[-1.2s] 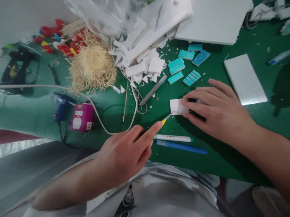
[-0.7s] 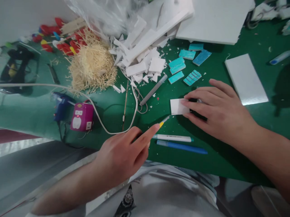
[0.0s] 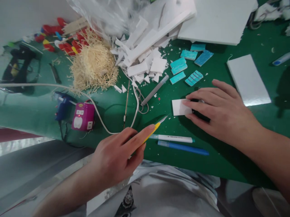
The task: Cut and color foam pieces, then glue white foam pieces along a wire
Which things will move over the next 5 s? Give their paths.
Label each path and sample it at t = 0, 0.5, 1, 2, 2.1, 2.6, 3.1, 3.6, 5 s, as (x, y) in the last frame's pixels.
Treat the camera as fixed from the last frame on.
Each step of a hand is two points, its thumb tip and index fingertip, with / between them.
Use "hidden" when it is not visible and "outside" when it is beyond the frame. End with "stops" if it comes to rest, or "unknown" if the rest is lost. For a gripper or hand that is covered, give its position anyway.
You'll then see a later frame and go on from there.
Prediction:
yellow utility knife: (154, 128) (151, 121) (156, 116) (166, 117) (167, 117) (165, 120) (166, 119) (165, 120) (172, 118)
left hand: (139, 140)/(153, 127) (142, 126)/(149, 115) (143, 121)/(154, 112) (152, 125)/(163, 115) (152, 125)/(163, 115) (156, 127)/(172, 117) (152, 124)/(175, 113) (146, 127)/(167, 115) (156, 131)/(168, 118)
right hand: (188, 108)/(181, 108) (181, 112)/(182, 92) (190, 112)/(176, 94) (189, 109)/(180, 95) (188, 110)/(181, 96) (186, 111)/(180, 104) (185, 109)/(184, 102) (186, 110)/(183, 103) (190, 111)/(179, 104)

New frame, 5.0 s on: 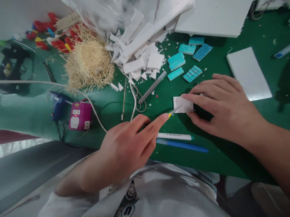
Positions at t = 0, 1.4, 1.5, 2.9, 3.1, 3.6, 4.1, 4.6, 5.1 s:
yellow utility knife: (169, 116) (172, 114) (172, 114) (164, 119) (163, 119) (160, 116) (155, 111) (170, 110) (170, 111)
left hand: (154, 129)/(166, 116) (153, 127)/(166, 115) (153, 128)/(166, 116) (143, 131)/(160, 118) (143, 134)/(159, 120) (143, 130)/(159, 116) (143, 119)/(153, 104) (156, 118)/(169, 106) (155, 121)/(168, 107)
right hand: (188, 108)/(177, 101) (186, 107)/(181, 103) (185, 107)/(181, 103) (186, 108)/(182, 103) (186, 107)/(182, 103) (190, 108)/(184, 93) (189, 110)/(180, 88) (190, 106)/(183, 91) (191, 104)/(182, 91)

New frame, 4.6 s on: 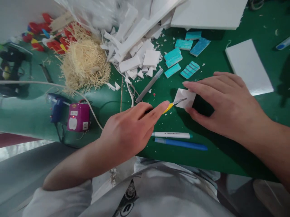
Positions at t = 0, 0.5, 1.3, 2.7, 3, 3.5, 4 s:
yellow utility knife: (167, 108) (168, 109) (163, 113) (170, 112) (170, 112) (171, 112) (164, 116)
left hand: (153, 118)/(166, 105) (153, 120)/(166, 105) (149, 120)/(170, 106) (157, 127)/(165, 112) (156, 127)/(166, 112) (151, 125)/(165, 111) (141, 131)/(159, 117)
right hand: (188, 104)/(180, 88) (189, 101)/(179, 88) (186, 102)/(181, 98) stops

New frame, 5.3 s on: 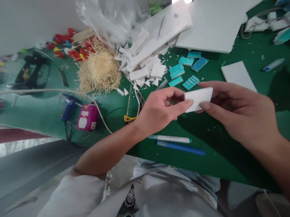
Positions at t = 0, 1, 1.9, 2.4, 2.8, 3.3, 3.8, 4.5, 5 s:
small white foam piece: (198, 99) (194, 103) (195, 106) (197, 109) (196, 110) (201, 111) outside (227, 84) (225, 89)
left hand: (197, 105)/(186, 105) (200, 113)/(187, 112) (210, 118)/(183, 116) (207, 116)/(183, 117) (196, 115)/(186, 118) (200, 118)/(183, 119) (167, 87)/(153, 98) (188, 108)/(186, 103) (204, 122)/(204, 103)
right hand: (194, 105)/(195, 87) (193, 105)/(192, 91) (193, 109)/(200, 95) (196, 107)/(196, 97) (196, 108)/(195, 106) (200, 114)/(206, 115) (267, 64)/(285, 93) (225, 85)/(225, 68) (228, 87)/(229, 70)

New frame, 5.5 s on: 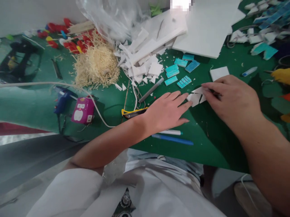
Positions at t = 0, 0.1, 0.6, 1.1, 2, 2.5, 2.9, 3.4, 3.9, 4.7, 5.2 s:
small white foam piece: (200, 93) (200, 93) (196, 96) (196, 99) stops
pointed white foam cutout: (193, 99) (193, 99) (187, 97) (180, 94) (176, 105) stops
white marker with teal end: (171, 132) (171, 132) (171, 132) (171, 132) (170, 129) (167, 124) (168, 121) (177, 115) (188, 113) (226, 78) (215, 99)
teal marker cap: (147, 129) (147, 129) (147, 129) (147, 129) hidden hidden hidden (167, 115) (175, 111) hidden hidden
left hand: (185, 118)/(189, 102) (185, 118)/(187, 102) (182, 104)/(183, 100) (177, 97)/(181, 96) (160, 130)/(158, 131) (153, 123)/(151, 124) (157, 123)/(156, 123) (179, 114)/(177, 116) (186, 113)/(183, 114) (178, 117)/(173, 118) (174, 110)/(180, 101)
right hand: (202, 89)/(199, 87) (201, 90)/(197, 90) (201, 94)/(194, 88) (190, 103)/(186, 91) (197, 95)/(191, 89) (196, 97)/(191, 92) (188, 110)/(183, 104) (183, 116)/(176, 111) (184, 112)/(190, 115) (214, 89)/(230, 45) (199, 96)/(198, 90)

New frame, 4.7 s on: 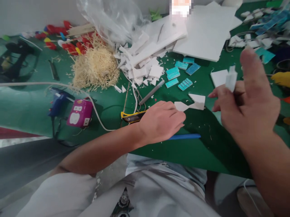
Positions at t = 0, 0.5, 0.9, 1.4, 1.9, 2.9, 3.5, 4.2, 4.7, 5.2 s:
yellow utility knife: (133, 116) (133, 116) (161, 110) (147, 114) (127, 97) (112, 96) stops
small white foam piece: (198, 102) (198, 102) (197, 101) (197, 100) (201, 97) (194, 93) stops
pointed white foam cutout: (181, 106) (181, 106) (181, 106) (181, 106) (181, 106) (181, 108) (170, 108) stops
white marker with teal end: (231, 80) (219, 101) (208, 100) (207, 101) (211, 98) (229, 111) (208, 108) (207, 106) stops
left hand: (182, 120)/(176, 121) (177, 113)/(182, 104) (152, 112)/(153, 108) (139, 118)/(141, 114) (125, 104)/(123, 101) (175, 112)/(178, 107) (169, 110)/(169, 102) stops
right hand: (219, 92)/(238, 46) (203, 98)/(203, 92) (191, 107)/(195, 96) (194, 105)/(192, 96) (196, 101)/(199, 89) (207, 97)/(191, 98) (183, 102)/(189, 106) (186, 101)/(189, 105) stops

